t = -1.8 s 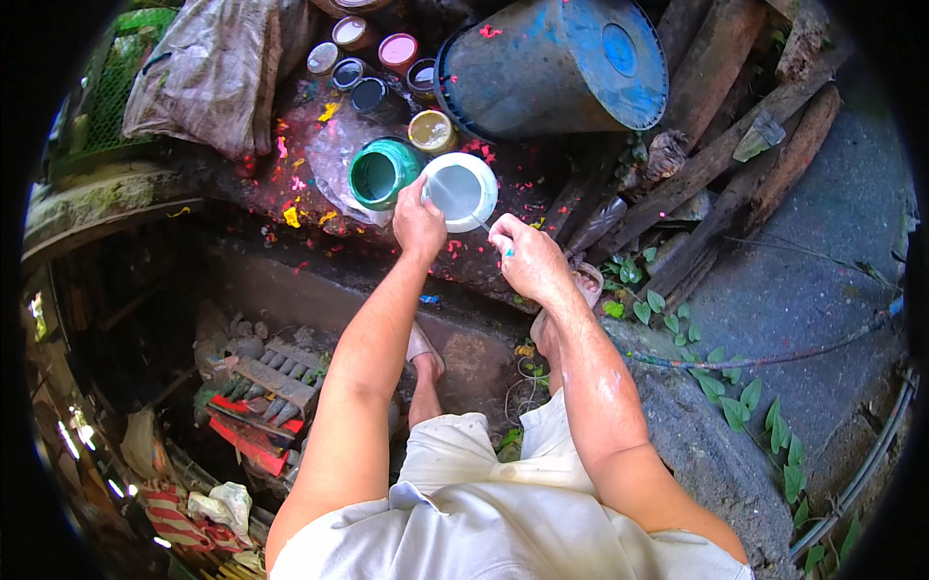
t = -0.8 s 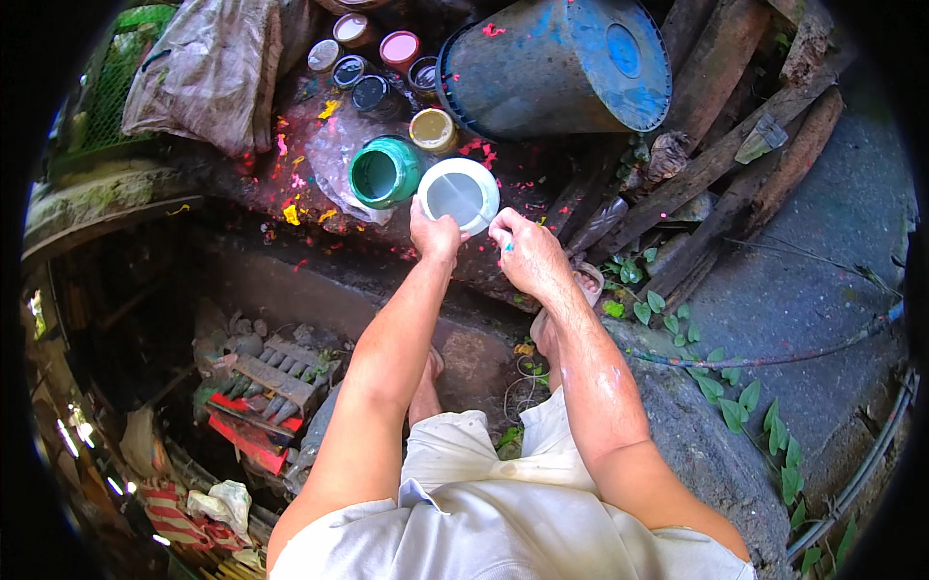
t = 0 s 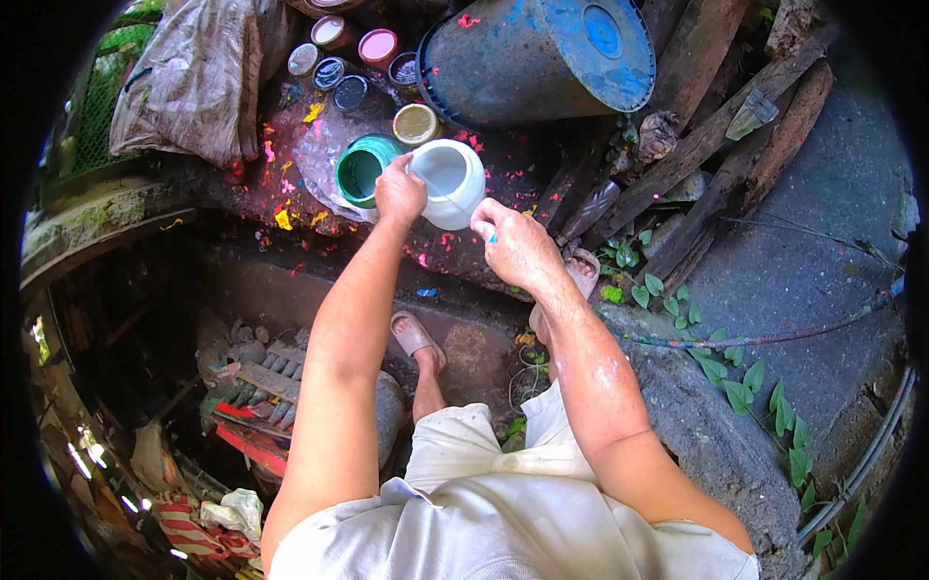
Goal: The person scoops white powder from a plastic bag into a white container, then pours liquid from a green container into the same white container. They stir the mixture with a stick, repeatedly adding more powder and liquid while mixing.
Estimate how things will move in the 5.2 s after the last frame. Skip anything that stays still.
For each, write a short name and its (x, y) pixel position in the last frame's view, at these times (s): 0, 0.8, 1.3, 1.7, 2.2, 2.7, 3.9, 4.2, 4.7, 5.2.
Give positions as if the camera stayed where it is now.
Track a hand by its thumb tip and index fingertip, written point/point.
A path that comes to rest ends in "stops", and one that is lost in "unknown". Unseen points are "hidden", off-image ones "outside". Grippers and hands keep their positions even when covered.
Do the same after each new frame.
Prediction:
white plastic jar: (446, 183) (438, 199) (457, 195) (443, 185) (433, 204) (321, 110) (444, 177) (448, 178) (450, 164) (453, 167)
paint-stained water hose: (489, 233) (481, 253) (489, 245) (486, 241) (533, 214) (525, 216) (456, 260) (456, 240) (506, 217) (521, 213)
left hand: (413, 174)/(408, 157) (462, 178)/(462, 187) (484, 217)/(473, 212) (462, 216)/(454, 211) (359, 154)/(372, 157) (303, 132)/(334, 99) (464, 211)/(456, 202) (466, 217)/(460, 209) (485, 179)/(474, 180) (455, 131)/(468, 146)
right hand: (479, 228)/(482, 226) (482, 253)/(489, 258) (486, 244)/(498, 252) (483, 240)/(493, 249) (526, 205)/(525, 208) (509, 207)/(510, 208) (464, 256)/(436, 234) (461, 246)/(445, 233) (513, 234)/(517, 223) (514, 213)/(519, 209)

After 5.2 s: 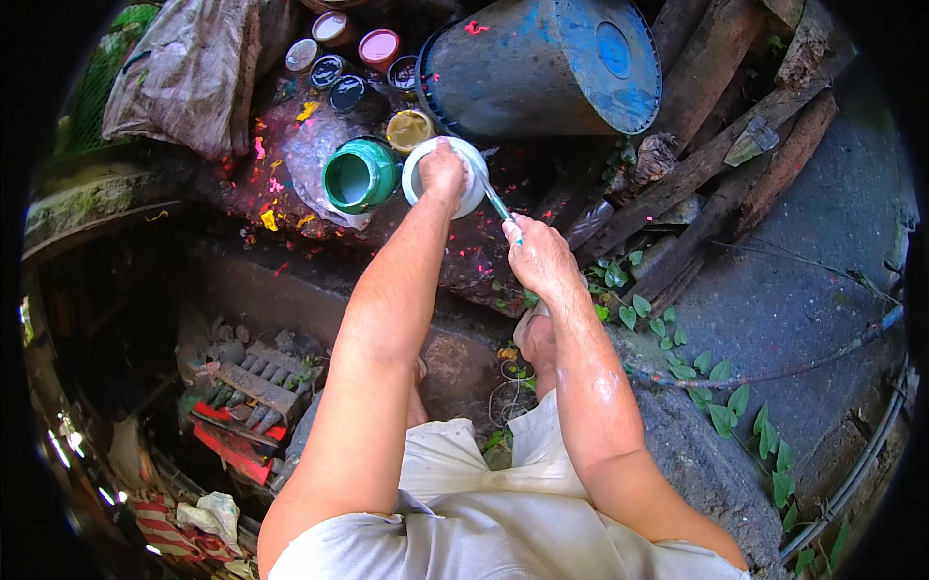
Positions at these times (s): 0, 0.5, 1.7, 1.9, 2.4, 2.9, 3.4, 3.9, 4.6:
green plastic jar with handle: (360, 175) (360, 175) (348, 185) (350, 184) (360, 190) (353, 191) (355, 204) (358, 231) (208, 206)
paint-stained water hose: (512, 229) (498, 227) (466, 261) (433, 293) (433, 294) (425, 285) (406, 276) (414, 279) (413, 292)
left hand: (449, 140)/(461, 156) (474, 169)/(468, 175) (371, 202)/(369, 185) (367, 198)/(365, 187) (390, 203)/(373, 200) (367, 165)/(373, 187) (381, 233)/(371, 225) (334, 195)/(338, 195) (216, 184)/(235, 148)
right hand: (506, 229)/(511, 225) (496, 226)/(496, 217) (464, 266)/(467, 252) (432, 295)/(436, 278) (435, 298)/(416, 258) (434, 299)/(416, 260) (409, 279)/(401, 258) (413, 280)/(404, 260) (413, 296)/(401, 260)

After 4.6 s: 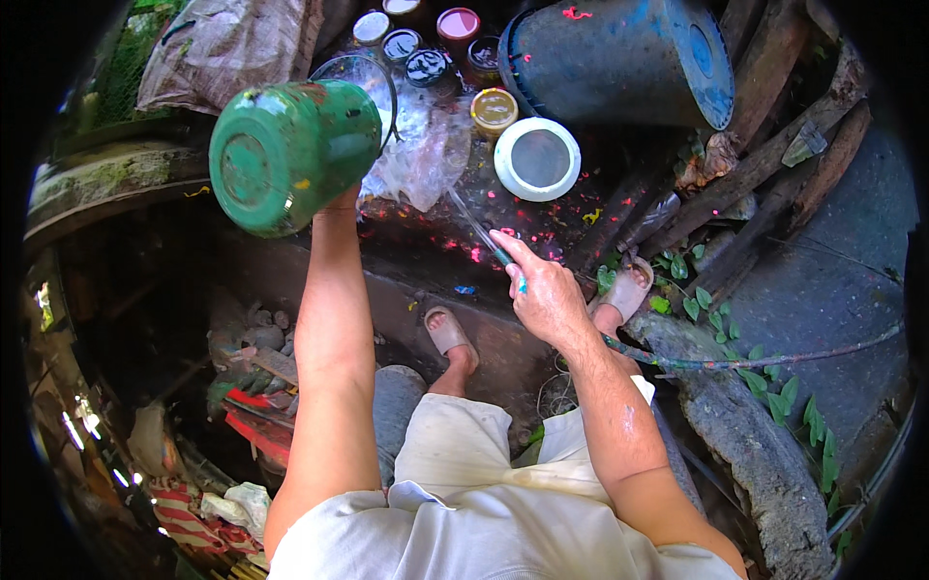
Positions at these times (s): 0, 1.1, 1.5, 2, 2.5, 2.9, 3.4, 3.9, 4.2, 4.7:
green plastic jar with handle: (295, 152) (438, 187) (445, 185) (450, 184) (450, 182) (448, 179) (454, 202) (485, 220) stops
paint-stained water hose: (511, 268) (511, 266) (480, 231) (480, 203) (480, 195) (469, 194) (472, 214) (515, 235) (527, 245) (523, 241)
left hand: (286, 144)/(310, 108) (431, 225)/(435, 217) (443, 227)/(441, 226) (461, 229)/(462, 223) (459, 222)/(464, 218) (457, 213)/(459, 208) (441, 214)/(416, 196) (450, 205)/(440, 208) (458, 205)/(435, 190) (454, 202)/(441, 188)
right hand: (512, 272)/(499, 234) (512, 266)/(509, 251) (479, 233)/(476, 224) (480, 208)/(479, 196) (478, 203)/(480, 190) (467, 201)/(468, 188) (480, 224)/(476, 213) (519, 244)/(513, 234) (530, 254)/(525, 247) (526, 251)/(520, 244)

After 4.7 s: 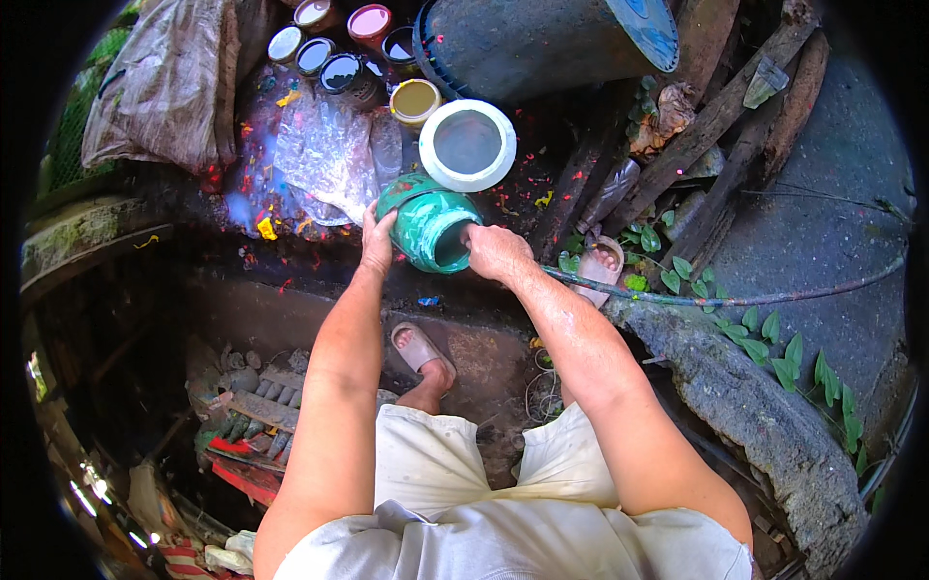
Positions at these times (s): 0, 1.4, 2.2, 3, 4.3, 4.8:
green plastic jar with handle: (430, 223) (392, 237) outside (223, 108) (298, 165) (315, 175)
paint-stained water hose: (470, 239) (462, 226) (621, 207) (465, 152) (375, 159) (388, 159)
left hand: (391, 210)/(378, 199) (335, 248)/(326, 235) (391, 19)/outside (132, 143)/(162, 94) (255, 200)/(222, 200) (268, 208)/(242, 202)
right hand: (474, 249)/(468, 243) (450, 221)/(433, 205) (415, 82)/(416, 82) (467, 152)/(452, 128) (369, 164)/(366, 160) (392, 174)/(386, 153)

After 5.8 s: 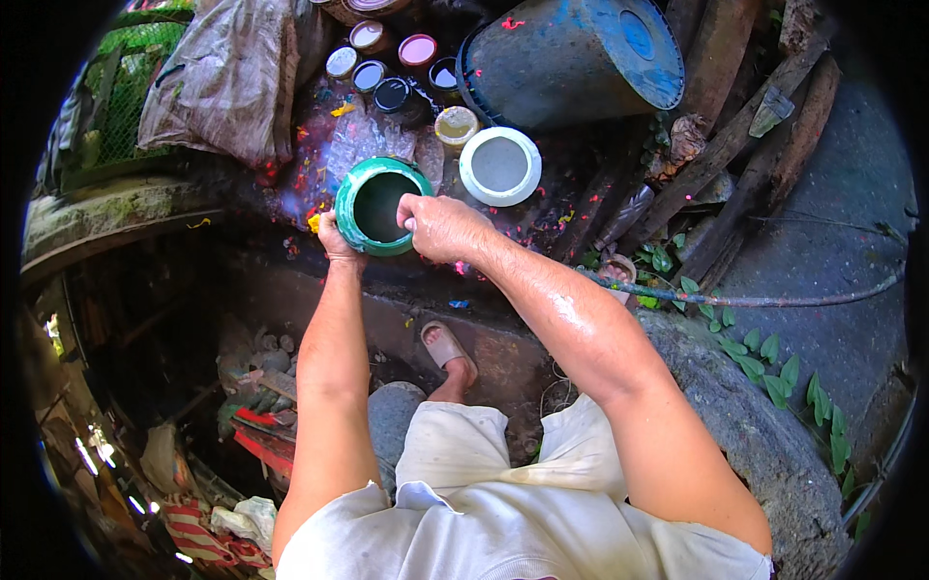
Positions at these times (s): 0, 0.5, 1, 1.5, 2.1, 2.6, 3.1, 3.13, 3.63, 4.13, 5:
green plastic jar with handle: (383, 207) (381, 189) (386, 169) (382, 197) (391, 206) (400, 207) (399, 210) (399, 212) (403, 213) (408, 216) (417, 229)
paint-stained water hose: (411, 223) (430, 228) (448, 196) (501, 249) (516, 276) (516, 268) (525, 276) (524, 275) (514, 273) (507, 279) (516, 284)
left hand: (331, 208)/(353, 190) (332, 188)/(320, 148) (356, 159)/(313, 148) (363, 196)/(321, 214) (370, 207)/(337, 222) (386, 210)/(347, 226) (394, 217)/(352, 227) (395, 218)/(352, 228) (403, 226)/(355, 233) (417, 238)/(362, 239) (435, 260)/(373, 247)
right hand: (415, 232)/(407, 222) (434, 241)/(424, 233) (445, 200)/(440, 181) (492, 242)/(488, 235) (505, 269)/(502, 266) (504, 263)/(503, 261) (511, 270)/(510, 267) (510, 270)/(509, 267) (503, 266)/(503, 264) (497, 271)/(498, 269) (505, 276)/(506, 273)

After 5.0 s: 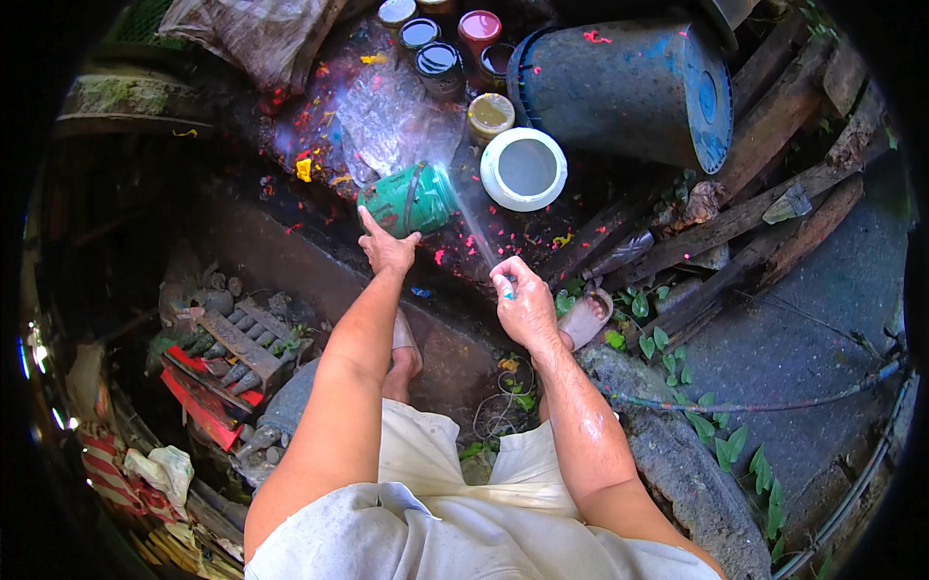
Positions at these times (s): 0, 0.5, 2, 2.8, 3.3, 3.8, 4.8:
green plastic jar with handle: (408, 200) (411, 196) hidden (383, 193) (418, 182) (428, 182) (426, 177)
paint-stained water hose: (505, 287) (509, 281) (503, 281) (481, 284) (476, 281) (485, 275) (485, 270)
right hand: (496, 276)/(497, 273) (499, 269)/(499, 266) (492, 270)/(494, 270) (470, 282)/(474, 282) (466, 275)/(469, 273) (480, 271)/(479, 271) (485, 266)/(490, 268)

